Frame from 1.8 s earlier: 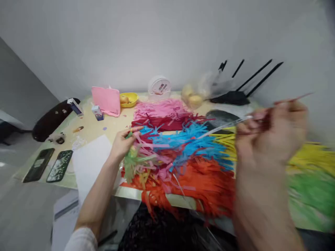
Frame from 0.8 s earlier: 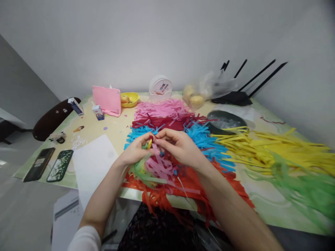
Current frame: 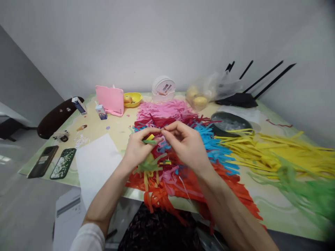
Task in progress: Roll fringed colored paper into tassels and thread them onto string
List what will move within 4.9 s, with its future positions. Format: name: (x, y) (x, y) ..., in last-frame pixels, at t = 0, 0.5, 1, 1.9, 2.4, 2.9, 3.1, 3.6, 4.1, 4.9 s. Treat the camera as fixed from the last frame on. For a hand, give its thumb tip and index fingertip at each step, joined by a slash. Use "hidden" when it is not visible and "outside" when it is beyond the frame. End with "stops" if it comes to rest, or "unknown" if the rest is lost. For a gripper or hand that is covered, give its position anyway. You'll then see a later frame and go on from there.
left hand: (162, 139)/(162, 136) (158, 138)/(155, 137) (159, 139)/(157, 138) (168, 149)/(166, 149) (167, 147)/(162, 148) (157, 143)/(154, 143) (153, 140)/(152, 139) (160, 149)/(162, 148) (154, 140)/(160, 139) (149, 143)/(149, 138)
right hand: (161, 132)/(163, 137) (164, 142)/(165, 146) (166, 143)/(168, 148) (175, 135)/(177, 137) (157, 139)/(156, 140) (168, 139)/(166, 138) (163, 146)/(162, 148) (161, 144)/(159, 139) (178, 133)/(177, 130) (158, 145)/(162, 148)

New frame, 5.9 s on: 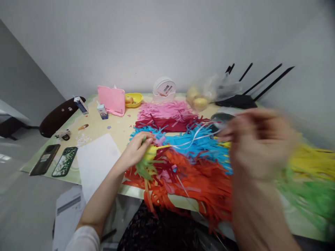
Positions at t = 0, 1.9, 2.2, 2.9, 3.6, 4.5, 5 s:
bunch of multicolored paper tassels: (156, 162) (151, 170) (153, 178) (150, 170) (141, 159) (132, 164) (153, 173)
white ribbon string: (191, 142) (243, 125) (235, 158) (241, 166) (172, 186) (150, 178) (201, 154)
left hand: (152, 139)/(157, 142) (140, 145)/(144, 142) (156, 148)/(160, 139) (224, 177)/(205, 182) (113, 103)/(121, 112) (101, 102)/(105, 107) (105, 122)/(105, 127)

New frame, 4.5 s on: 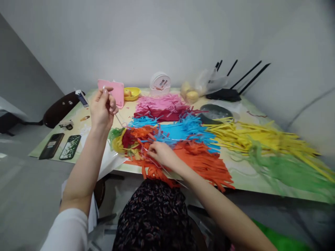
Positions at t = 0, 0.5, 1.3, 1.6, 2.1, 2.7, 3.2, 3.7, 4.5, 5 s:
bunch of multicolored paper tassels: (132, 142) (149, 139) (160, 141) (164, 146) (158, 152) (163, 143) (170, 155) (163, 156) (163, 162) (163, 168)
white ribbon string: (147, 150) (182, 120) (174, 126) (170, 124) (152, 124) (159, 104) (163, 119) (177, 125) (178, 134) (186, 142)
left hand: (107, 86)/(111, 91) (113, 99)/(112, 104) (134, 129)/(127, 133) (130, 129)/(123, 130) (157, 109)/(152, 116) (160, 95)/(157, 98) (174, 130)/(172, 122) (170, 130)/(171, 129) (170, 145)/(168, 141) (164, 154)/(161, 151)
right hand: (149, 152)/(150, 155) (188, 127)/(196, 131) (203, 124)/(206, 126) (206, 122)/(211, 126) (158, 125)/(158, 129) (168, 111)/(161, 113) (171, 115)/(170, 120) (182, 128)/(185, 133) (187, 133)/(183, 137) (204, 145)/(196, 151)

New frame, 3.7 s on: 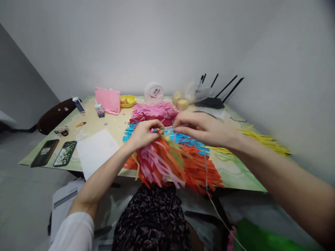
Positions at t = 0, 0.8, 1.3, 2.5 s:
bunch of multicolored paper tassels: (159, 157) (159, 163) (159, 169) (146, 157)
white ribbon string: (170, 129) (171, 136) (178, 144) (184, 148)
left hand: (164, 133)/(165, 133) (164, 147)/(163, 144) (159, 155)/(157, 153) (152, 141)/(160, 129)
right hand: (174, 130)/(177, 135) (178, 134)/(175, 139) (193, 145)/(187, 151) (203, 144)/(198, 147)

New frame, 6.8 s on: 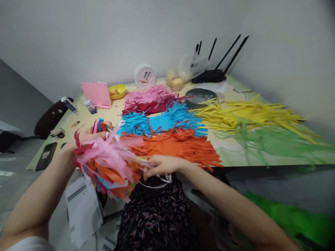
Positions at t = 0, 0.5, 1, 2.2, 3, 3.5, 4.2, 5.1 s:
bunch of multicolored paper tassels: (109, 160) (109, 149) (122, 137) (137, 129) (118, 153) (104, 153) (106, 150) (106, 145)
white ribbon string: (155, 181) (150, 131) (134, 131) (138, 118) (115, 129) (97, 138) (105, 141) hidden
left hand: (116, 132)/(107, 136) (109, 131)/(106, 135) (134, 132)/(139, 130) (134, 115)/(132, 114) (119, 141)/(117, 135) (100, 138)/(100, 136) (97, 134)/(104, 137) (82, 225)/(72, 232)
right hand: (145, 181)/(149, 180) (165, 128)/(174, 135) (129, 120)/(130, 124) (146, 133)/(140, 129) (112, 126)/(115, 130) (113, 153)/(102, 144) (116, 157)/(103, 151) (105, 155)/(95, 140)

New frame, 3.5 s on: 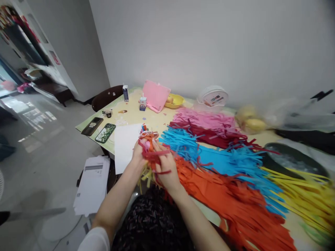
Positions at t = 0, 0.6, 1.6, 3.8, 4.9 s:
bunch of multicolored paper tassels: (150, 153) (150, 150) (152, 145) stops
white ribbon string: (149, 135) (152, 141) hidden hidden hidden
bunch of printed white paper sheets: hidden hidden hidden (156, 197) (173, 184)
left hand: (153, 136)/(152, 133) (149, 130)/(152, 135) (89, 192)/(80, 191) (138, 183)/(123, 185) (166, 180)/(153, 154)
right hand: (157, 157)/(151, 142) (155, 161)/(147, 148) (154, 157)/(154, 138) (172, 210)/(170, 204) (179, 174)/(181, 171)

